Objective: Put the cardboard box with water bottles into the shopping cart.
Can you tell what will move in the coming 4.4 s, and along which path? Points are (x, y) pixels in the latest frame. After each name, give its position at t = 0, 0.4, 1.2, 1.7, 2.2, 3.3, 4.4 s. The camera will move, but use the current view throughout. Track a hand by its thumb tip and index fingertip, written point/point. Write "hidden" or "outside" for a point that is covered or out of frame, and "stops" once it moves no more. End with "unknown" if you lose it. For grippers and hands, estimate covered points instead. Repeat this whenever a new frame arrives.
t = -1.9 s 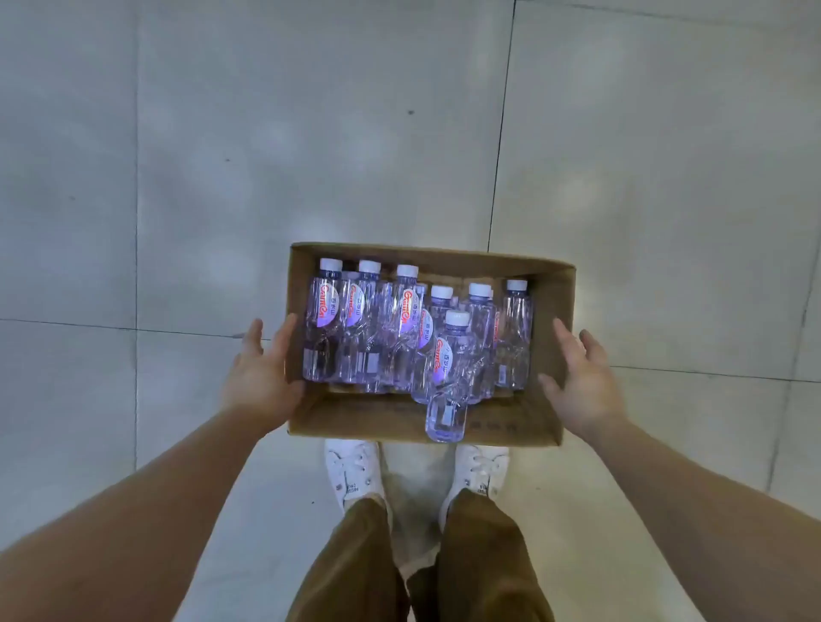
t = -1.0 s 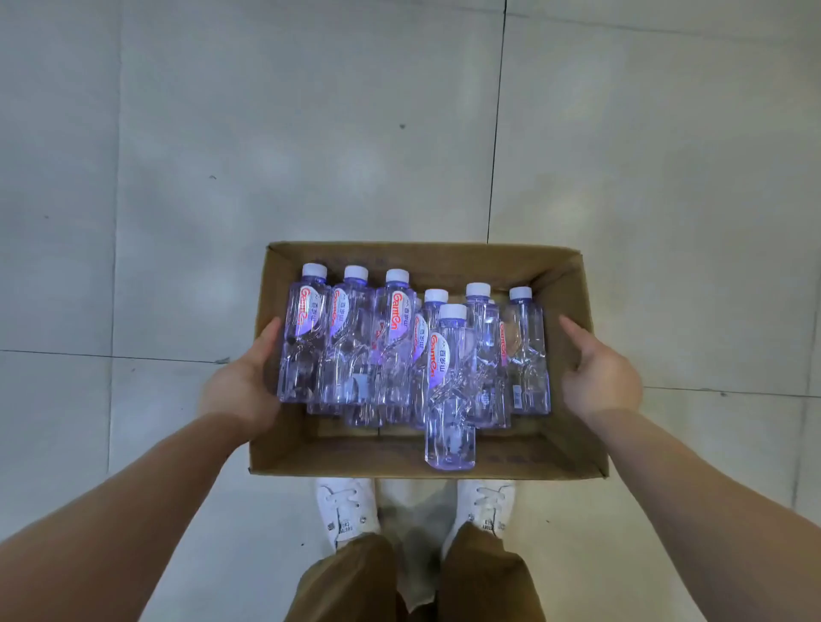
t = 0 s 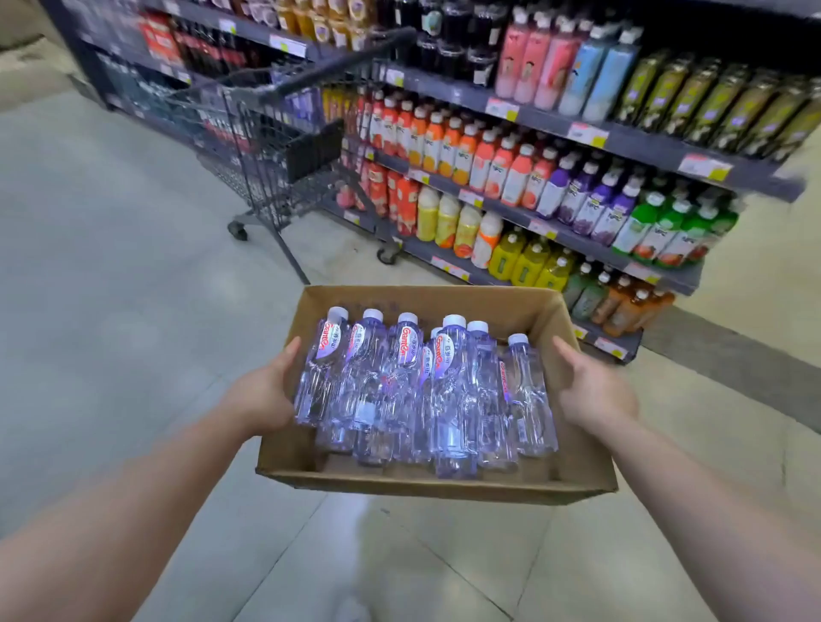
open cardboard box: (434, 395) (194, 284) (4, 138) (13, 67) (100, 19) (255, 97) (264, 134)
clear Ganten water bottle: (322, 367) (89, 288) outside outside (81, 6) (236, 80) (249, 120)
clear Ganten water bottle: (453, 395) (198, 266) (2, 113) (17, 47) (102, 2) (261, 93) (271, 131)
left hand: (312, 406)/(297, 333) (49, 314)/(27, 246) outside outside outside (220, 83)/(240, 70) (236, 124)/(251, 110)
right hand: (568, 394)/(551, 335) (323, 247)/(309, 202) (116, 116)/(112, 97) (109, 68)/(115, 50) (165, 24)/(181, 11) (293, 106)/(310, 98) (279, 132)/(297, 140)

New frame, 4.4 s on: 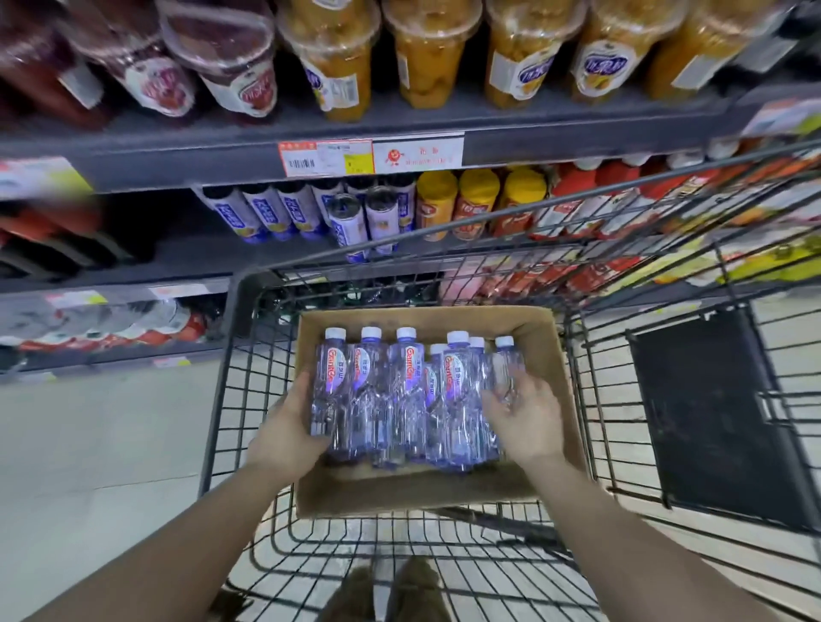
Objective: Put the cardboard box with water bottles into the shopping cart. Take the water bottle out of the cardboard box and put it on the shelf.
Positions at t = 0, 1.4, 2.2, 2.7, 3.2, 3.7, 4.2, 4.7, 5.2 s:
clear Ganten water bottle: (460, 400) (429, 370) hidden hidden hidden hidden hidden hidden hidden
left hand: (329, 435)/(302, 361) (376, 406)/(342, 361) unknown
right hand: (482, 391)/(513, 366) (417, 398)/(432, 359) unknown

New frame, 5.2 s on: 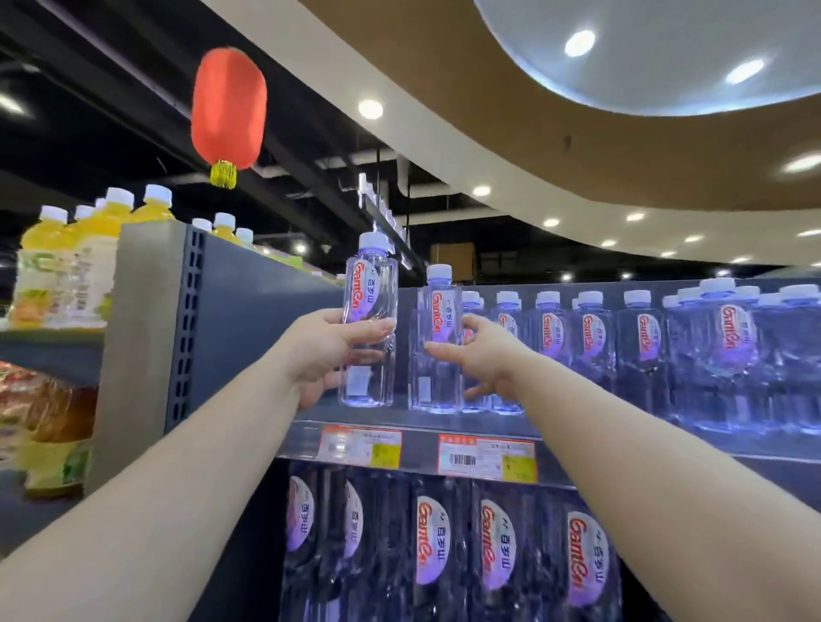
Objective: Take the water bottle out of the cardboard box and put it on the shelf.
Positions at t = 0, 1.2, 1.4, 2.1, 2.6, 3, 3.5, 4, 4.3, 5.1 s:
clear Ganten water bottle: (369, 321) (363, 332) (378, 329) (414, 351) (413, 351) (420, 350) hidden hidden hidden hidden
clear Ganten water bottle: (439, 340) (413, 350) (411, 351) hidden hidden hidden hidden hidden hidden hidden
left hand: (399, 328)/(397, 326) (388, 338)/(390, 332) (403, 337)/(403, 332) (420, 374)/(405, 335) (423, 381)/(412, 343) (442, 366)/(424, 340) outside unknown
right hand: (423, 345)/(451, 318) (414, 378)/(438, 361) (416, 308)/(442, 295) (446, 340)/(477, 288) (449, 361)/(478, 293) (479, 363)/(503, 310) outside unknown

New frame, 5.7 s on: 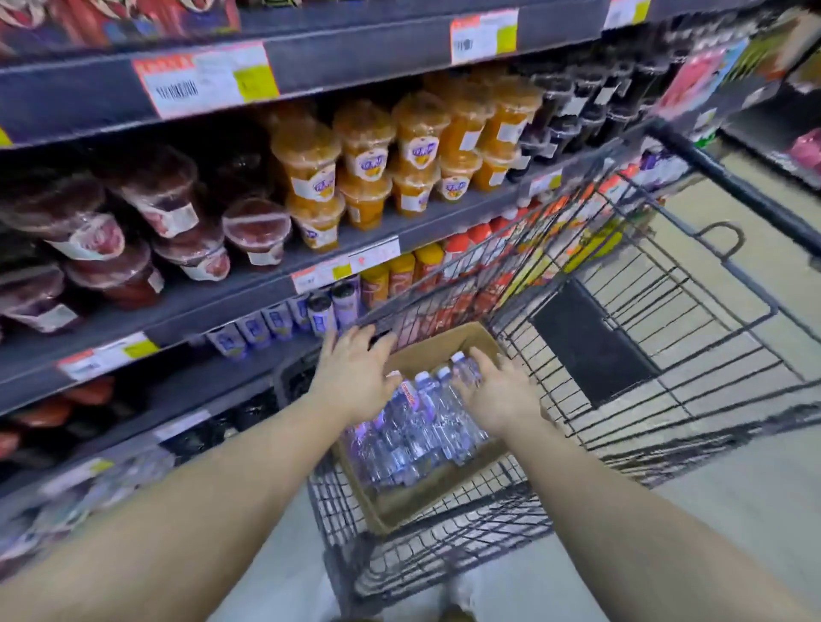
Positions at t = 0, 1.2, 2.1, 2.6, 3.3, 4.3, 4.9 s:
clear Ganten water bottle: hidden (430, 394) (367, 418) (214, 414) hidden hidden hidden
clear Ganten water bottle: hidden hidden (418, 410) (272, 400) hidden hidden hidden
left hand: (400, 374)/(390, 329) (435, 409)/(404, 378) (393, 430)/(365, 414) (258, 446)/(218, 418) unknown
right hand: (456, 373)/(475, 344) (428, 394)/(434, 374) (410, 419)/(427, 395) (268, 449)/(248, 428) unknown

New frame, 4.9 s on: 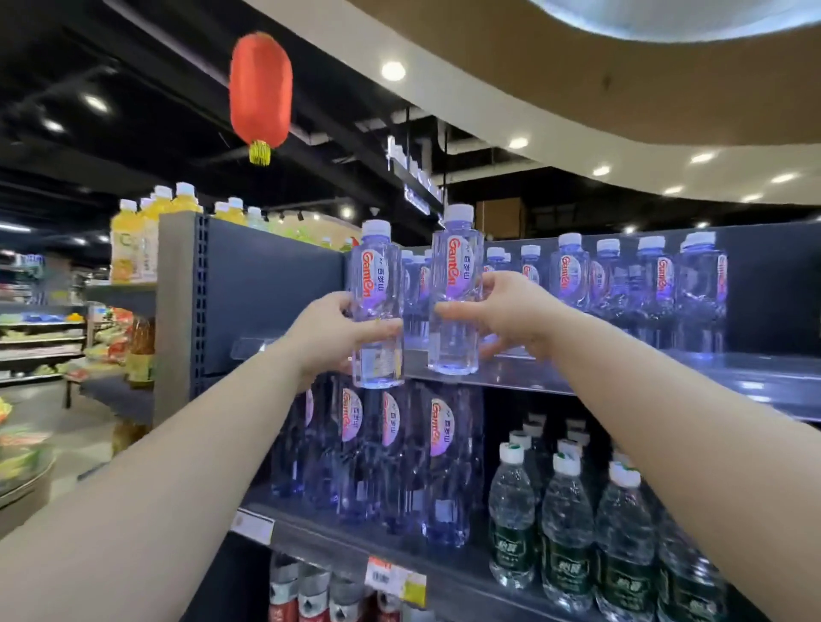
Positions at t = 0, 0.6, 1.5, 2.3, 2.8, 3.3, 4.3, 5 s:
clear Ganten water bottle: (377, 305) (350, 273) (363, 282) (354, 293) (354, 293) (354, 293) hidden hidden
clear Ganten water bottle: (455, 291) (428, 295) (420, 296) (407, 295) (408, 296) (407, 295) hidden hidden
clear Ganten water bottle: hidden (489, 296) (489, 296) (484, 292) (472, 296) (471, 296) hidden hidden
left hand: (403, 325)/(388, 312) (358, 285)/(356, 278) (360, 292)/(367, 285) (407, 320)/(406, 301) (406, 326)/(404, 322) (408, 328)/(408, 322) unknown
right hand: (434, 307)/(457, 289) (406, 301)/(446, 290) (405, 322)/(438, 297) (449, 294)/(480, 275) (443, 295)/(479, 272) (441, 296)/(479, 276) unknown

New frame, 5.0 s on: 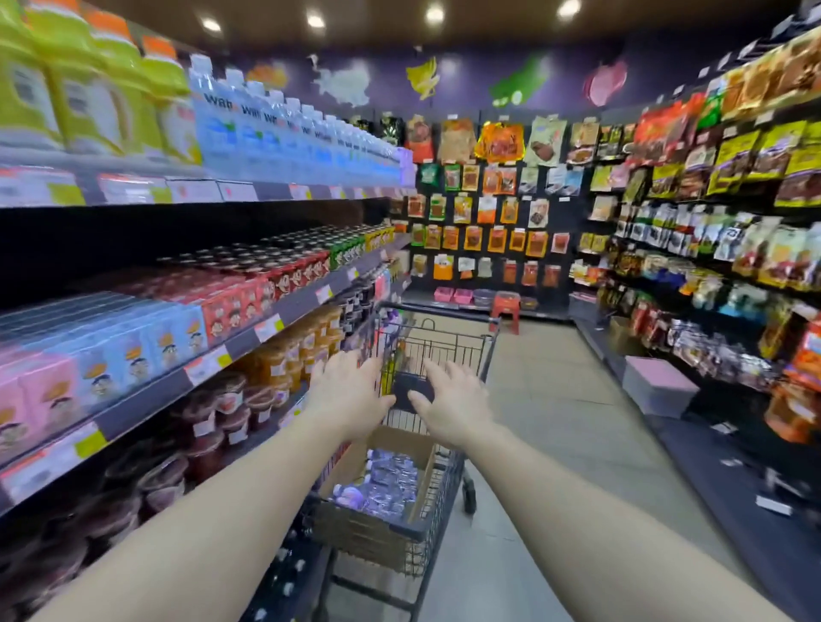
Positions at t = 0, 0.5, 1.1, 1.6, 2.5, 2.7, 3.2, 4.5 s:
clear Ganten water bottle: hidden hidden (361, 460) (362, 492) (343, 466) (335, 473) (325, 473) outside
clear Ganten water bottle: hidden hidden hidden hidden (368, 482) (368, 482) (362, 500) outside
left hand: (396, 392)/(377, 356) (391, 387)/(371, 367) (353, 457)/(336, 442) (360, 489)/(338, 475) (355, 464)/(347, 465) (348, 471)/(340, 473) (339, 470)/(332, 470) outside
right hand: (409, 386)/(427, 354) (399, 380)/(400, 359) (372, 442)/(370, 429) (371, 492)/(367, 479) (359, 475)/(344, 466) (373, 488)/(358, 482) (359, 517)/(361, 513) outside

